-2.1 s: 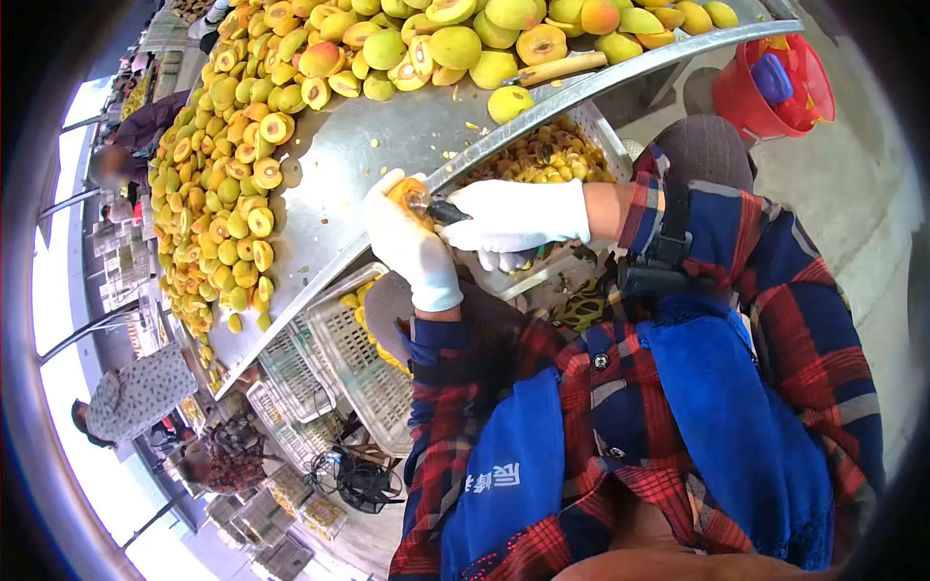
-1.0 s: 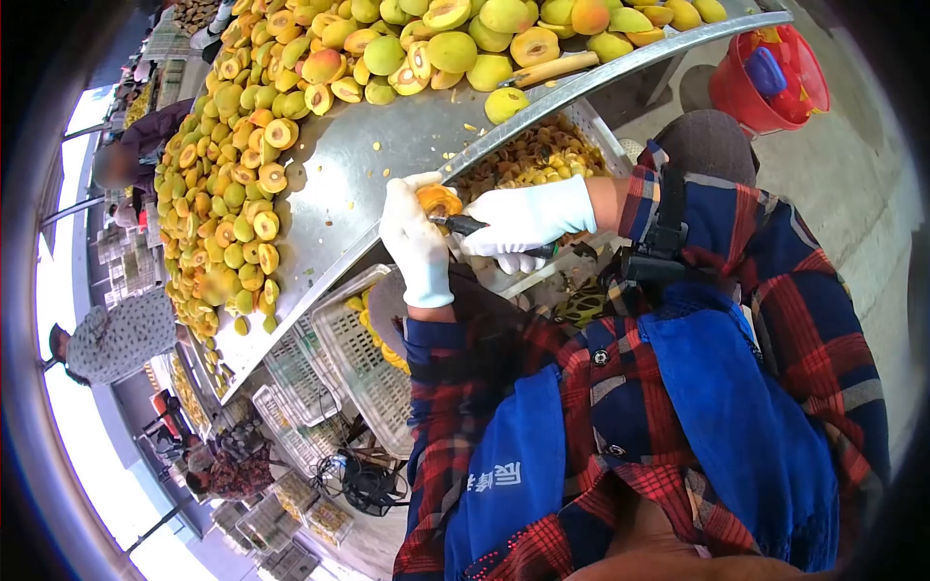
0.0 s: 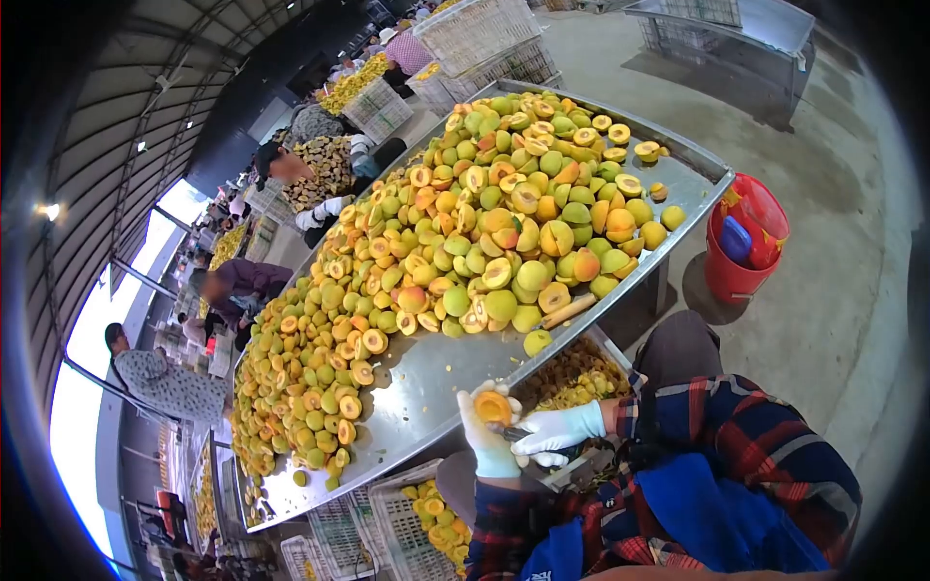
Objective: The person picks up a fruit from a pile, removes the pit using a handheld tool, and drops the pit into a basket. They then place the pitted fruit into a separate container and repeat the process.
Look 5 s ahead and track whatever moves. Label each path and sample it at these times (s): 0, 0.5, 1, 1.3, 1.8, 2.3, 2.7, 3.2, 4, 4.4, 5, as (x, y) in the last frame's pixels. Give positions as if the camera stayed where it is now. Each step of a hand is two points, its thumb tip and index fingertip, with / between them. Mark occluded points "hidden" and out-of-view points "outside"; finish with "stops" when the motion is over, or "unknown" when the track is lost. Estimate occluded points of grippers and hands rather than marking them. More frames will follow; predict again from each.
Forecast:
black-handled pitting tool: (517, 431) (547, 384) (541, 387) (540, 390) (517, 419) (513, 425) (525, 425) (518, 419) (517, 423) (513, 432) (508, 439)
yellow-green peach half: hidden hidden hidden hidden (486, 412) (493, 419) (511, 428) (500, 417) (498, 416) (494, 417) (489, 415)
yellow peach half with pale pit: hidden hidden hidden (466, 339) (490, 349) stops
left hand: (457, 396)/(489, 387) (434, 385)/(420, 379) (476, 311)/(464, 315) (466, 333)/(458, 331) (465, 412)/(472, 393) (464, 412)/(489, 397) (496, 407)/(514, 409) (485, 410)/(488, 393) (476, 400)/(500, 401) (470, 407)/(492, 402) (454, 409)/(488, 393)
right hand: (515, 452)/(530, 464) (557, 394)/(563, 384) (552, 393)/(567, 396) (542, 399)/(563, 403) (515, 435)/(528, 428) (516, 436)/(528, 422) (542, 422)/(543, 417) (517, 432)/(534, 428) (524, 437)/(539, 440) (509, 446)/(528, 455) (509, 457)/(520, 469)

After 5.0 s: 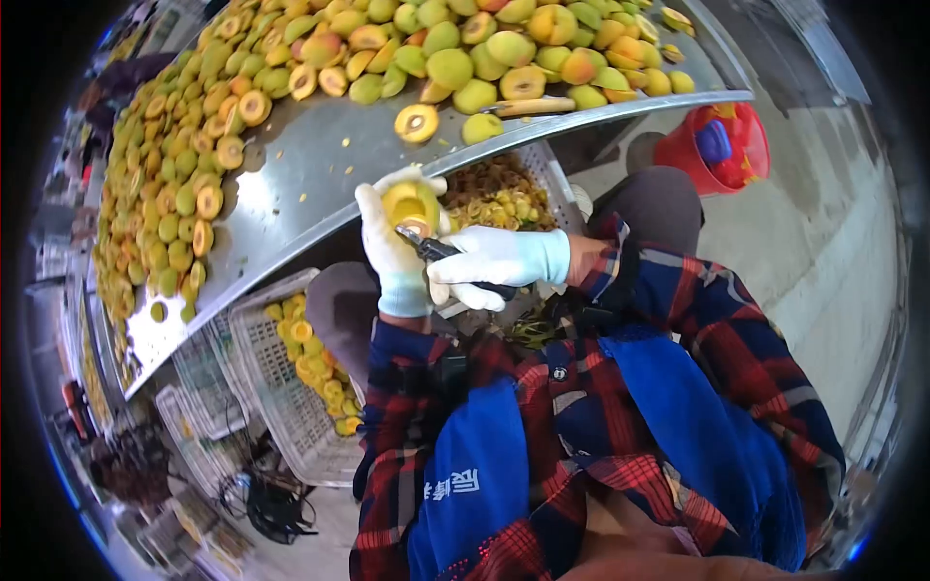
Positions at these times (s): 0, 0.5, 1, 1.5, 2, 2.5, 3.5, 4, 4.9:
black-handled pitting tool: (436, 250) (487, 243) (509, 271) (541, 247) (595, 206) (614, 209) (504, 196) (484, 169) (457, 224)
yellow-green peach half: (411, 208) (251, 359) hidden hidden hidden hidden hidden hidden hidden
yellow peach half with pale pit: (416, 123) (416, 123) (416, 123) (416, 123) (416, 123) (416, 123) (428, 126) (424, 193) (425, 213)
left hand: (359, 191)/(414, 174) (225, 357)/(228, 348) (373, 273)/(377, 268) (442, 242)/(443, 237) (434, 213)/(434, 206) (311, 274)/(314, 266) (442, 127)/(418, 112) (396, 157)/(419, 161) (392, 199)/(422, 180)
right hand: (437, 279)/(446, 300) (486, 258)/(489, 272) (508, 285)/(517, 276) (486, 270)/(505, 265) (572, 222)/(581, 233) (592, 212)/(587, 217) (500, 213)/(504, 196) (470, 191)/(476, 172) (461, 245)/(474, 233)

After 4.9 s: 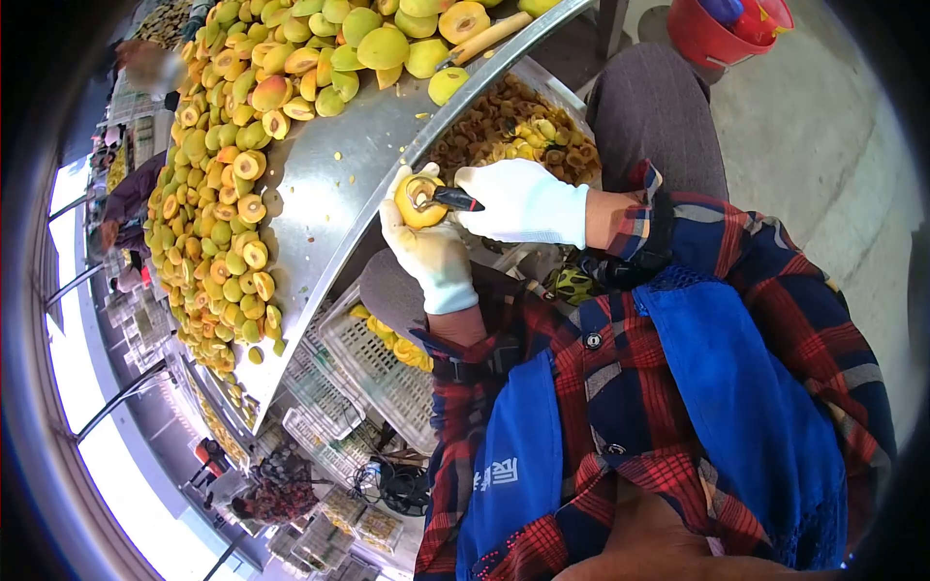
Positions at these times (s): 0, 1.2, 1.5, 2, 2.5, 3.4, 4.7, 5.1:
black-handled pitting tool: (453, 199) (453, 230) (468, 201) (474, 169) (464, 146) (472, 182) (499, 175) (505, 182)
yellow peach half with pale pit: (420, 200) (422, 202) (344, 266) hidden hidden hidden hidden hidden
large yellow-green peach half: (382, 48) (382, 48) (382, 48) (384, 49) (354, 118) (426, 183) (326, 290) hidden
left hand: (382, 203)/(404, 170) (366, 201)/(414, 170) (307, 278)/(336, 243) (390, 89)/(377, 36) (310, 111)/(350, 93) (375, 151)/(415, 155) (296, 264)/(295, 266) (384, 89)/(355, 90)
right hand: (463, 220)/(477, 199) (466, 268)/(469, 282) (471, 227)/(474, 237) (469, 197)/(479, 205) (463, 170)/(466, 147) (491, 195)/(491, 170) (521, 191)/(529, 178) (484, 176)/(483, 214)

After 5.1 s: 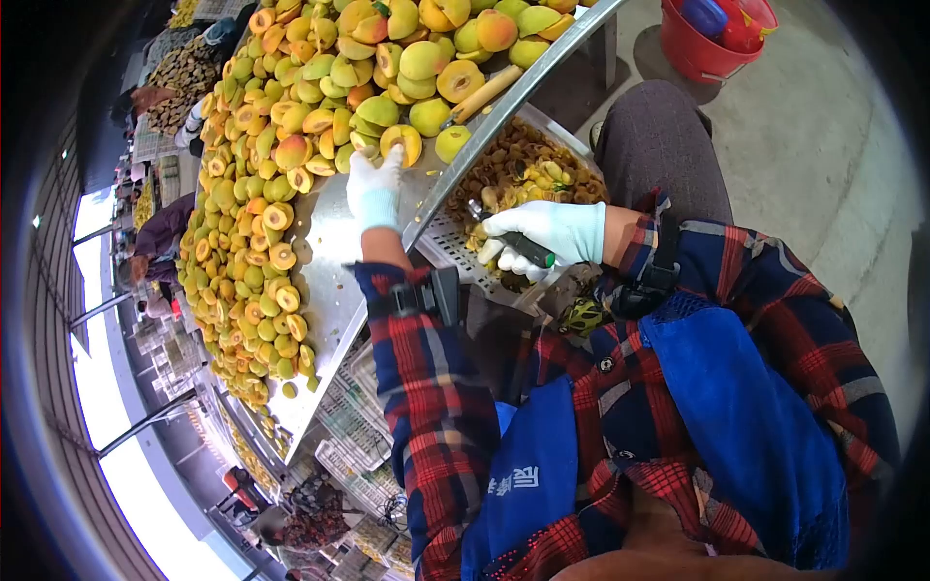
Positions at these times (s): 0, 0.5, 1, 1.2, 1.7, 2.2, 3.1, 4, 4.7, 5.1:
black-handled pitting tool: (507, 235) (450, 199) (446, 231) (449, 236) (458, 253) (475, 281) (471, 210) (448, 244) (458, 258) (458, 267)
yellow peach half with reddish pit: (400, 144) (378, 185) (414, 228) (417, 232) (428, 247) (395, 256) hidden hidden hidden hidden
pale green peach half: hidden (365, 149) (365, 149) (365, 149) (365, 149) (365, 149) (364, 144) (419, 237) (431, 251) (435, 254)
left hand: (395, 149)/(370, 149) (372, 178)/(372, 170) (365, 226)/(394, 201) (371, 231)/(396, 210) (380, 232)/(414, 213) (348, 266)/(380, 234) (375, 149)/(343, 144) (391, 228)/(402, 218) (405, 237)/(412, 226) (385, 244)/(420, 222)
right hand: (488, 232)/(489, 267) (453, 224)/(467, 204) (453, 253)/(471, 235) (458, 266)/(480, 266) (470, 281)/(488, 295) (475, 295)/(487, 299) (462, 233)/(464, 252) (451, 269)/(471, 267) (469, 288)/(492, 301) (465, 291)/(491, 309)

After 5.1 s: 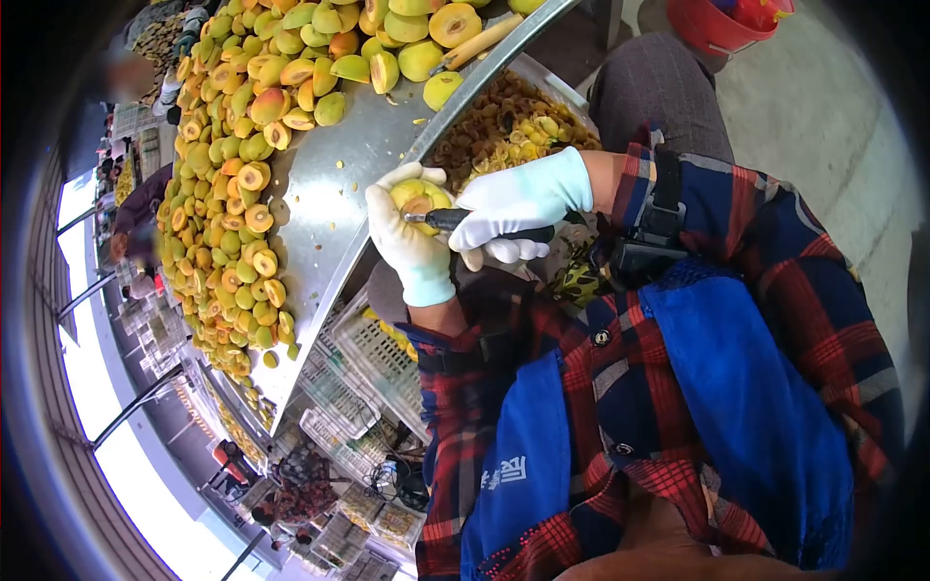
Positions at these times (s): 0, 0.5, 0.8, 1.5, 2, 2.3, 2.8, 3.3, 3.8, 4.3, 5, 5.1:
black-handled pitting tool: (446, 219) (472, 251) (484, 153) (462, 176) (427, 196) (430, 196) (436, 212) (439, 219) (440, 235) (489, 197) (467, 161) (461, 154)
pale green peach half: (420, 205) (361, 237) (363, 320) hidden hidden hidden hidden hidden hidden hidden hidden hidden
golden peach half: (298, 119) (298, 119) (298, 119) (328, 141) (387, 196) (395, 197) (401, 213) (402, 204) (414, 217) (328, 302) hidden hidden
green-skinned peach half: (350, 68) (350, 68) (350, 68) (350, 68) (350, 68) (350, 68) (350, 68) (350, 68) (350, 68) (350, 68) (354, 77) (344, 93)
left hand: (364, 194)/(403, 170) (314, 252)/(342, 217) (300, 277)/(298, 276) (310, 138)/(320, 131) (335, 201)/(373, 157) (351, 198)/(376, 162) (333, 220)/(389, 179) (349, 215)/(387, 178) (357, 209)/(403, 176) (314, 298)/(310, 288) (362, 87)/(341, 72) (346, 87)/(337, 89)
right hand: (454, 245)/(483, 267) (480, 274)/(492, 258) (495, 171)/(505, 157) (471, 197)/(474, 177) (433, 220)/(448, 197) (441, 231)/(448, 223) (440, 234)/(467, 260) (440, 243)/(475, 270) (449, 256)/(484, 284) (474, 195)/(475, 219) (464, 180)/(467, 193) (457, 175)/(461, 183)

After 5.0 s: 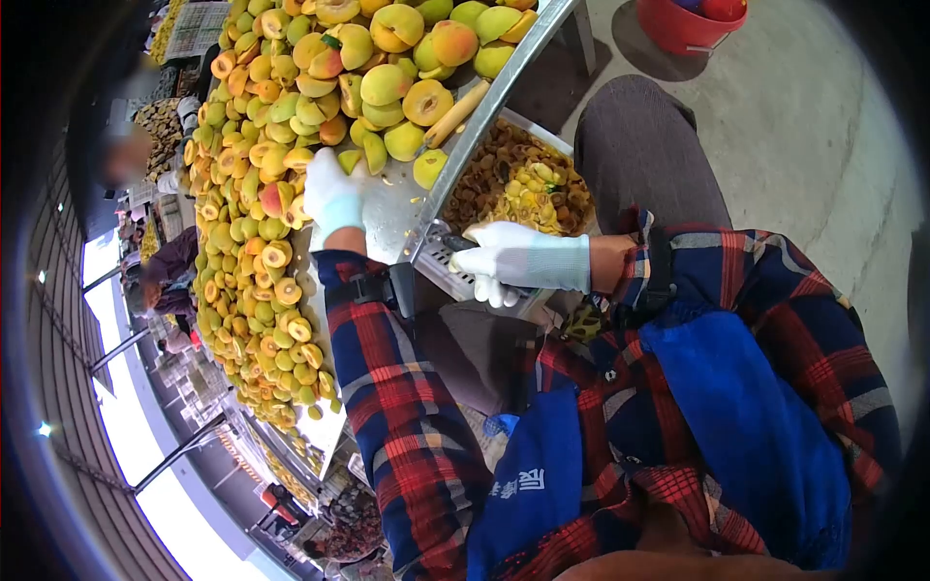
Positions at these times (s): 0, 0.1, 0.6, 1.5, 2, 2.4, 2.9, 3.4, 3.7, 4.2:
black-handled pitting tool: (459, 243) (452, 240) (425, 274) (455, 296) (466, 291) (463, 278) (460, 292) (469, 290) (474, 283) (445, 290)
green-skinned peach half: (349, 161) (342, 181) (388, 269) (446, 305) (465, 303) (403, 304) (425, 300) (433, 298) (451, 300) (414, 280)
left hand: (358, 169)/(336, 158) (342, 176)/(335, 176) (340, 286)/(367, 241) (430, 307)/(434, 266) (437, 306)/(445, 267) (364, 324)/(392, 276) (378, 313)/(409, 275) (389, 292)/(426, 273) (406, 285)/(448, 278) (387, 285)/(392, 265)
right hand: (459, 264)/(465, 270) (450, 264)/(457, 264) (434, 297)/(443, 268) (467, 324)/(434, 286) (471, 319)/(446, 293) (468, 298)/(468, 272) (471, 308)/(471, 282) (482, 309)/(497, 290) (494, 292)/(487, 269) (451, 318)/(476, 320)

